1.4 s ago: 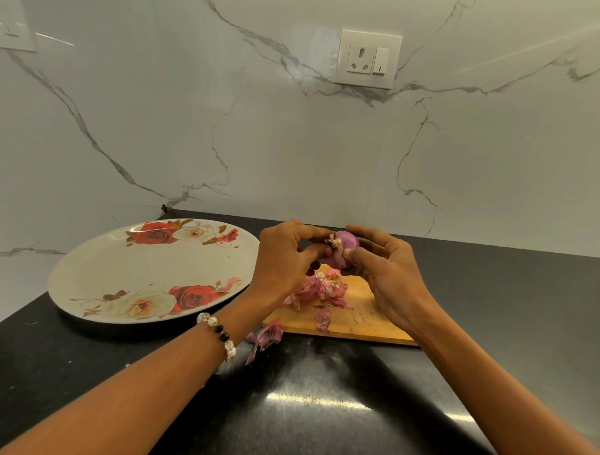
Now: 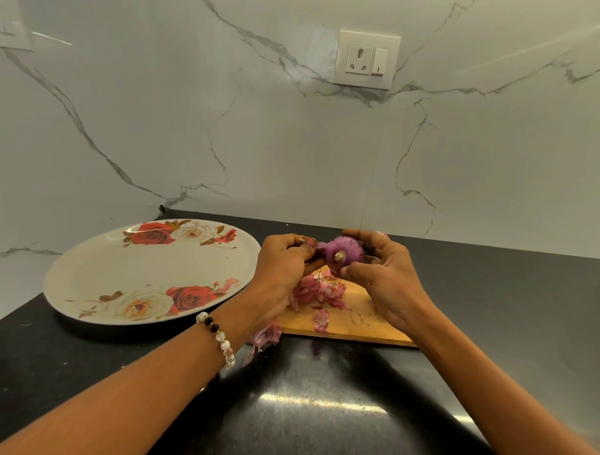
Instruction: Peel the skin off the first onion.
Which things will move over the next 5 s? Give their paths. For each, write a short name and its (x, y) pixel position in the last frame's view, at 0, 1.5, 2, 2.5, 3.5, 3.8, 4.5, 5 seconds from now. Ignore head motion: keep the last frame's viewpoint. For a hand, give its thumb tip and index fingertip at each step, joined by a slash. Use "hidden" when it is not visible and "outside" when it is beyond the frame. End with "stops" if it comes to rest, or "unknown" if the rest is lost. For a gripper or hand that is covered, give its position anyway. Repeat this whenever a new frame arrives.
small purple onion: (343, 253) (344, 257) (344, 255) (342, 259) (346, 253) (352, 252) (352, 251) (372, 241)
left hand: (313, 245)/(323, 245) (325, 251)/(330, 247) (329, 252)/(333, 245) (321, 256)/(329, 252) (327, 247)/(326, 244) (327, 245)/(325, 243) (325, 244)/(327, 252) (321, 254)/(327, 244)
right hand: (338, 275)/(340, 235) (344, 262)/(340, 241) (345, 262)/(341, 239) (342, 265)/(337, 243) (351, 257)/(346, 236) (362, 249)/(350, 237) (362, 247)/(349, 235) (383, 246)/(368, 227)

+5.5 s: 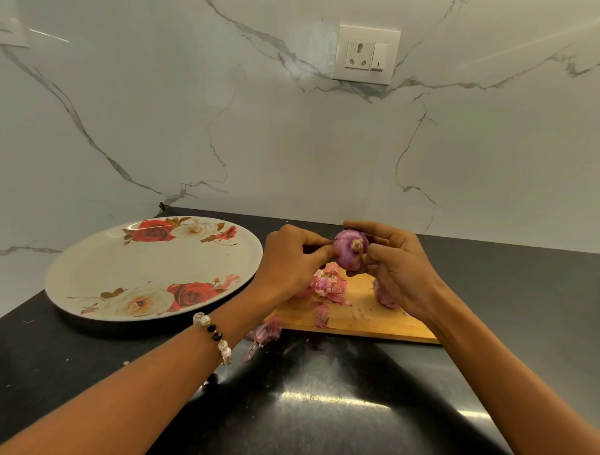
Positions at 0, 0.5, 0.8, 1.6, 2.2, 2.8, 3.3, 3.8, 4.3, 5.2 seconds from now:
small purple onion: (351, 250) (346, 252) (342, 250) (347, 242) (368, 228) (350, 243) (350, 251) (343, 253) (341, 249) (355, 243)
left hand: (339, 245)/(334, 238) (328, 247)/(330, 246) (322, 242)/(324, 242) (317, 239)/(321, 242) (310, 244)/(315, 241) (306, 234)/(317, 227) (333, 239)/(333, 232) (326, 243)/(329, 236) (315, 238)/(319, 237) (308, 230)/(317, 228)
right hand: (360, 258)/(345, 230) (353, 259)/(342, 231) (346, 262)/(339, 229) (357, 258)/(345, 225) (378, 240)/(369, 214) (364, 255)/(347, 225) (362, 260)/(345, 230) (348, 263)/(339, 232) (349, 260)/(339, 229) (364, 254)/(353, 223)

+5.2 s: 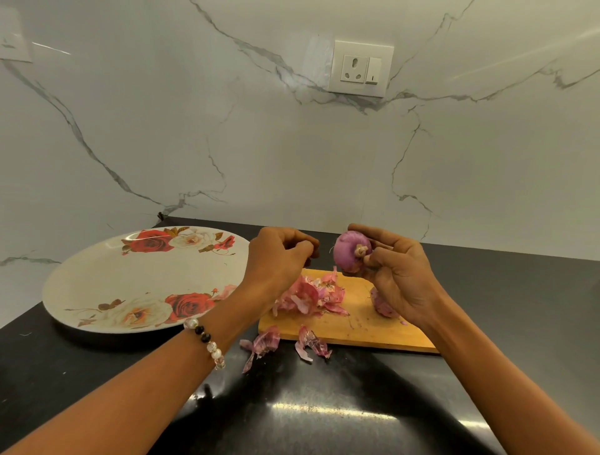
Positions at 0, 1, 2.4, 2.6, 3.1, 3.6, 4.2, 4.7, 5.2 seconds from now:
small purple onion: (352, 252) (340, 265) (344, 270) (343, 273) (343, 265) (356, 253) (350, 255) (344, 266) (347, 274)
left hand: (306, 240)/(314, 238) (327, 263)/(324, 251) (324, 254)/(330, 247) (324, 255)/(331, 249) (317, 246)/(326, 244) (326, 251)/(324, 264) (334, 257)/(334, 264) (335, 251)/(339, 235) (336, 267)/(339, 258)
right hand: (361, 263)/(349, 232) (342, 271)/(334, 243) (353, 273)/(337, 249) (352, 278)/(336, 252) (355, 274)/(338, 246) (365, 261)/(352, 234) (355, 267)/(347, 238) (350, 271)/(341, 245) (351, 265)/(339, 255)

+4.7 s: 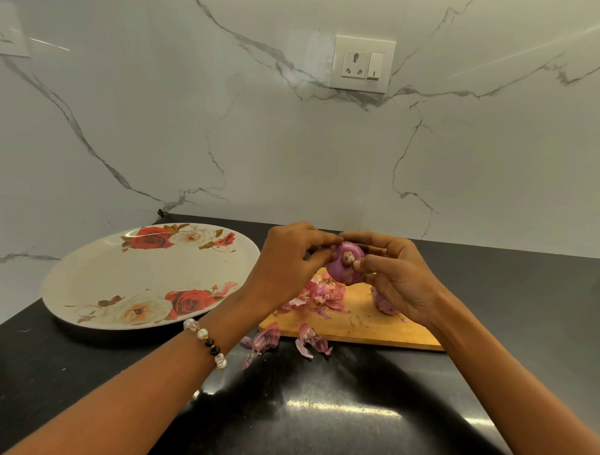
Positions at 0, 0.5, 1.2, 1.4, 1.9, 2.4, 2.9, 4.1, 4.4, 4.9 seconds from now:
small purple onion: (345, 263) (348, 271) (341, 270) (341, 269) (338, 273) (338, 263) (339, 263) (343, 258) (342, 258) (338, 255)
left hand: (335, 248)/(340, 232) (337, 264)/(340, 255) (329, 251)/(327, 251) (326, 249)/(325, 250) (329, 259)/(335, 249) (326, 242)/(326, 236) (318, 244)/(315, 242) (324, 253)/(325, 242) (323, 254)/(324, 244) (315, 249)/(320, 239)
right hand: (351, 268)/(341, 242) (352, 262)/(339, 252) (348, 262)/(336, 253) (347, 261)/(338, 251) (341, 270)/(333, 249) (334, 271)/(334, 239) (336, 271)/(337, 239) (353, 257)/(343, 237) (351, 256)/(341, 236) (349, 259)/(341, 233)

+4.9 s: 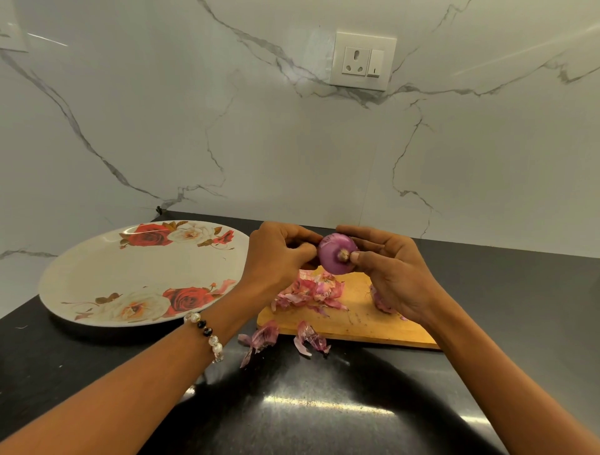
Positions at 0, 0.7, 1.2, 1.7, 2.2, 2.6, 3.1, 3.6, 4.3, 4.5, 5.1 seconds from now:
small purple onion: (337, 253) (349, 246) (361, 240) (348, 255) (341, 262) (337, 256) (349, 248) (347, 255) (349, 253) (353, 252) (348, 256)
left hand: (314, 247)/(319, 237) (315, 248)/(326, 231) (315, 257)/(324, 241) (333, 249)/(328, 233) (327, 253)/(331, 233) (314, 243)/(321, 230) (314, 248)/(325, 236) (329, 258)/(328, 247) (325, 257)/(331, 244) (327, 256)/(333, 244) (334, 259)/(331, 248)
right hand: (348, 258)/(340, 231) (362, 244)/(346, 228) (373, 239)/(360, 223) (354, 250)/(343, 234) (348, 257)/(336, 239) (347, 254)/(336, 234) (362, 246)/(341, 229) (357, 250)/(341, 235) (363, 252)/(341, 232) (368, 252)/(343, 233) (360, 252)/(341, 238)

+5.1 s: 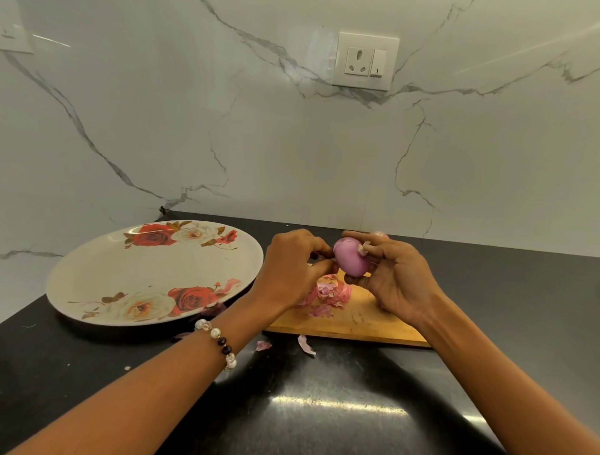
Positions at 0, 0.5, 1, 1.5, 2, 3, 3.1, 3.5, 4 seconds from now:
left hand: (338, 259)/(335, 248) (335, 254)/(334, 251) (328, 260)/(337, 251) (338, 259)/(338, 242) (331, 254)/(333, 234) (333, 249)/(330, 239) (330, 254)/(330, 242) (329, 255)/(331, 239) (325, 249)/(328, 236)
right hand: (363, 252)/(345, 238) (362, 248)/(354, 241) (374, 247)/(355, 233) (356, 257)/(342, 244) (346, 252)/(337, 240) (357, 248)/(345, 236) stops

